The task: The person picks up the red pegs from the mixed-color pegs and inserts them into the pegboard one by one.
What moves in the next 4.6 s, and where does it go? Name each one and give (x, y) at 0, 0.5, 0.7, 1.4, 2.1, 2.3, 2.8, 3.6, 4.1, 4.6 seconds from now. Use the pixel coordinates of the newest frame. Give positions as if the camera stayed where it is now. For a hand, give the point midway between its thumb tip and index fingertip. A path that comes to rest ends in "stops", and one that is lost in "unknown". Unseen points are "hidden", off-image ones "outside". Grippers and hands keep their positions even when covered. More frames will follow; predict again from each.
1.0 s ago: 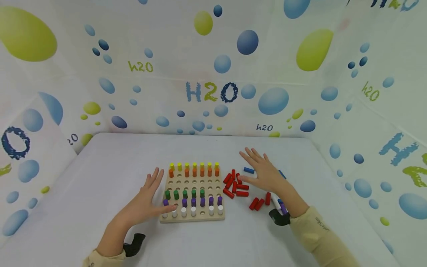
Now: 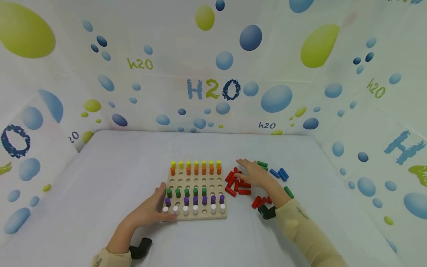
red wooden peg: (236, 171) (236, 171) (236, 171) (235, 172) (236, 173) (237, 171) (238, 172) (238, 165) (224, 167) (205, 167)
right hand: (230, 168) (229, 171) (230, 172) (229, 172) (230, 174) (231, 174) (231, 175) (230, 170) (217, 169) (197, 170)

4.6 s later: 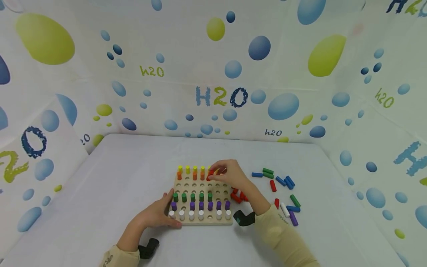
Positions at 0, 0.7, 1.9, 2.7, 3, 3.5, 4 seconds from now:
red wooden peg: (212, 172) (189, 170) (179, 178) (179, 179) (179, 180) stops
right hand: (204, 174) (180, 172) (171, 179) (171, 180) (171, 182) (173, 180) (184, 175)

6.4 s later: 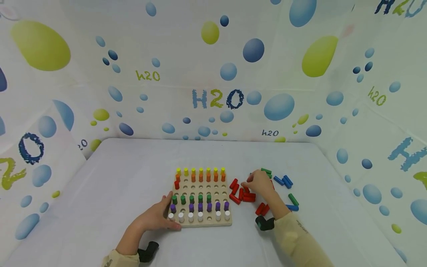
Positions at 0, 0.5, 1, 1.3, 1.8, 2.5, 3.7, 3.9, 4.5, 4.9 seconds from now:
red wooden peg: (246, 188) (246, 188) (246, 187) (245, 187) (247, 181) (242, 172) (223, 168) (215, 169) (198, 170) (189, 173)
right hand: (240, 184) (239, 185) (239, 185) (239, 185) (241, 182) (235, 173) (215, 170) (208, 170) (191, 172) (182, 175)

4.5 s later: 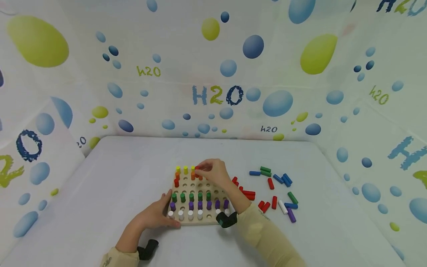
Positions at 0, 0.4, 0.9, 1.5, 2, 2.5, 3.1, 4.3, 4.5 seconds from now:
red wooden peg: (198, 168) (189, 171) (184, 176) (185, 180) stops
right hand: (190, 170) (181, 173) (178, 178) (179, 182) (179, 182) (181, 178) (194, 176) (235, 180) (238, 184)

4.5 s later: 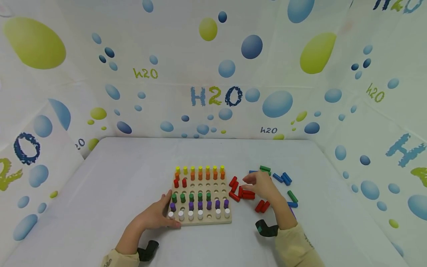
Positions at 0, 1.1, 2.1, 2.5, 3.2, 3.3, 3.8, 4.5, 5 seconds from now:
red wooden peg: (249, 193) (247, 191) (247, 186) (246, 180) (241, 172) (239, 172) (229, 170) (215, 170) (204, 173)
right hand: (238, 184) (240, 193) (239, 189) (238, 182) (233, 174) (232, 173) (222, 171) (208, 172) (197, 174)

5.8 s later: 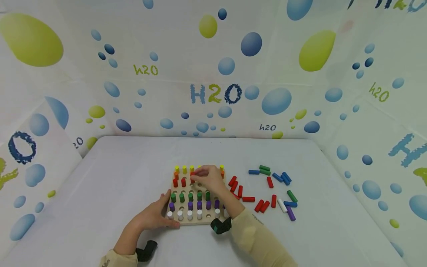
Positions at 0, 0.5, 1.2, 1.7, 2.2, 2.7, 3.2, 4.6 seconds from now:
red wooden peg: (193, 174) (192, 177) (192, 179) (191, 184) stops
right hand: (187, 175) (185, 178) (186, 180) (189, 178) (197, 176) (211, 174) (222, 174) (226, 184)

